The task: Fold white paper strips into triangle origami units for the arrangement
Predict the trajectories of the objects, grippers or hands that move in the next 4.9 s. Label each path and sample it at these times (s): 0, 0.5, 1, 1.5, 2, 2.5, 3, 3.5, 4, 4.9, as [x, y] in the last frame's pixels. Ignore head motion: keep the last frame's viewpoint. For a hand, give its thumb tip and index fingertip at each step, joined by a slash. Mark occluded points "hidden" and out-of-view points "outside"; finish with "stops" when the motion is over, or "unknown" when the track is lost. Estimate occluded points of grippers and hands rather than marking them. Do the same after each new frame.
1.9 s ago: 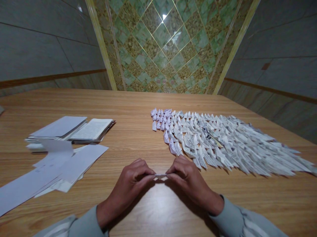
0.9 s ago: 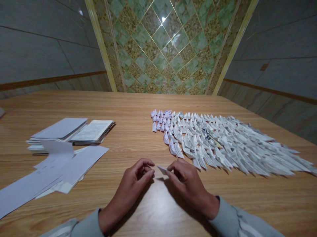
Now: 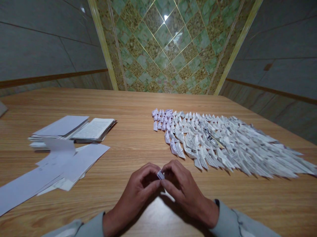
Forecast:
left hand: [164, 180]/[163, 182] [160, 179]/[163, 180] [158, 179]/[161, 171] [157, 177]/[156, 177] [161, 177]/[158, 175] [162, 178]/[162, 186] [160, 175]/[157, 182] [159, 173]/[158, 179] [161, 175]/[159, 180] [160, 177]/[159, 182]
right hand: [162, 179]/[162, 179] [161, 176]/[158, 177] [162, 177]/[157, 173] [165, 181]/[162, 186] [160, 177]/[160, 176] [161, 174]/[162, 181] [163, 172]/[166, 180] [160, 172]/[165, 178] [162, 172]/[164, 179] [159, 178]/[162, 181]

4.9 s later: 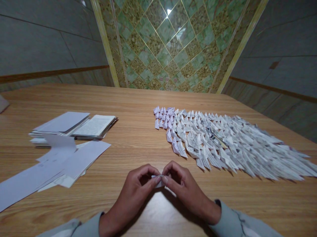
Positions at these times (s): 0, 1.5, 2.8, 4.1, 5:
left hand: [162, 177]/[161, 182] [162, 179]/[161, 177] [162, 177]/[161, 188] [160, 176]/[160, 186] [157, 171]/[160, 172]
right hand: [161, 178]/[164, 181] [167, 170]/[169, 178] [165, 173]/[166, 177] [162, 177]/[164, 181] [167, 170]/[168, 180]

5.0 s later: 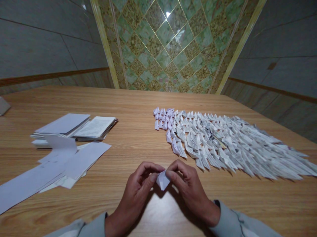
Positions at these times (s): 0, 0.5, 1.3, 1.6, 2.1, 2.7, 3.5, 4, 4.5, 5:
small folded white paper boat: [162, 180] [163, 184] [160, 178] [161, 175] [163, 175] [163, 175] [164, 172] [161, 170] [161, 170] [156, 146]
left hand: [156, 171]/[159, 172] [163, 177]/[163, 186] [157, 168]/[157, 172] [156, 167]/[156, 172] [163, 177]/[160, 173] [162, 176]/[162, 173] [162, 174]/[160, 169] [158, 167]/[156, 170] [155, 163]/[153, 165] [141, 154]/[140, 148]
right hand: [166, 170]/[168, 180] [164, 173]/[165, 183] [166, 189]/[159, 183] [162, 177]/[164, 184] [163, 178]/[166, 180] [164, 179]/[168, 183] [168, 173]/[168, 171] [169, 169]/[168, 171] [169, 170]/[167, 171] [163, 150]/[158, 150]

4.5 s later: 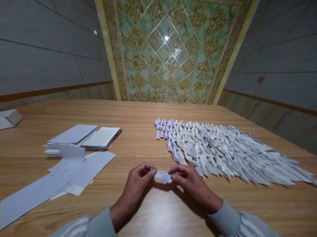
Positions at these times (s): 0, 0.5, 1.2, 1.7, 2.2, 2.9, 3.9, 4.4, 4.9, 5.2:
small folded white paper boat: [163, 176] [158, 154] hidden hidden [154, 132] stops
white rectangular paper sheet: [73, 134] [73, 134] [73, 134] [73, 134] [73, 134] [73, 134] hidden hidden [138, 149] [163, 189]
left hand: [158, 169]/[156, 172] [145, 161]/[144, 156] [148, 166]/[149, 164] [148, 166]/[150, 165] [149, 167]/[151, 166] [141, 152]/[144, 149] unknown
right hand: [170, 176]/[169, 178] [165, 158]/[160, 158] [153, 133]/[155, 130] [156, 131]/[158, 127] [151, 134]/[152, 129] [179, 179]/[173, 181] [182, 182]/[174, 186] [181, 184]/[174, 188] [179, 188]/[174, 167] [178, 193]/[168, 181]

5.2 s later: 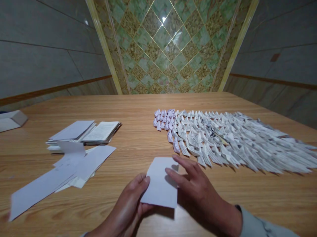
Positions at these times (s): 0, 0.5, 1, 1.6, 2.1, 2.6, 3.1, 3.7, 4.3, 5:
white rectangular paper sheet: [161, 181] [167, 189] [165, 183] [168, 182] [168, 179] [168, 179] [167, 177] [168, 178] [167, 180] [170, 171]
left hand: [155, 177]/[158, 177] [157, 206]/[165, 197] [150, 187]/[161, 175] [153, 192]/[166, 187] [164, 205]/[174, 198] [167, 207]/[173, 198] [168, 206]/[173, 198] [166, 203]/[174, 193] [151, 196]/[158, 191] [159, 177]/[165, 176]
right hand: [178, 184]/[167, 172] [177, 200]/[172, 201] [178, 186]/[179, 189] [178, 182]/[173, 175] [180, 177]/[175, 177] [180, 173]/[175, 175] [179, 173]/[175, 175] [181, 200]/[176, 190] [178, 189]/[176, 193] [178, 176]/[176, 181]

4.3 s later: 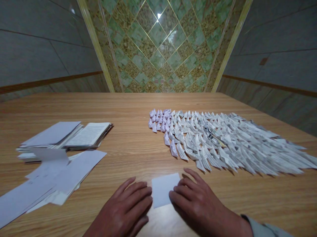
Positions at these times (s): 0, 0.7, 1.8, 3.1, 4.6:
white rectangular paper sheet: [165, 190] [169, 182] [165, 192] stops
left hand: [147, 210]/[155, 203] [156, 188]/[164, 185] [152, 204]/[159, 206] [147, 205]/[154, 208] outside/[163, 208]
right hand: [176, 198]/[175, 203] [177, 184]/[176, 190] [167, 188]/[171, 187] [165, 187]/[169, 184] [168, 192]/[166, 173]

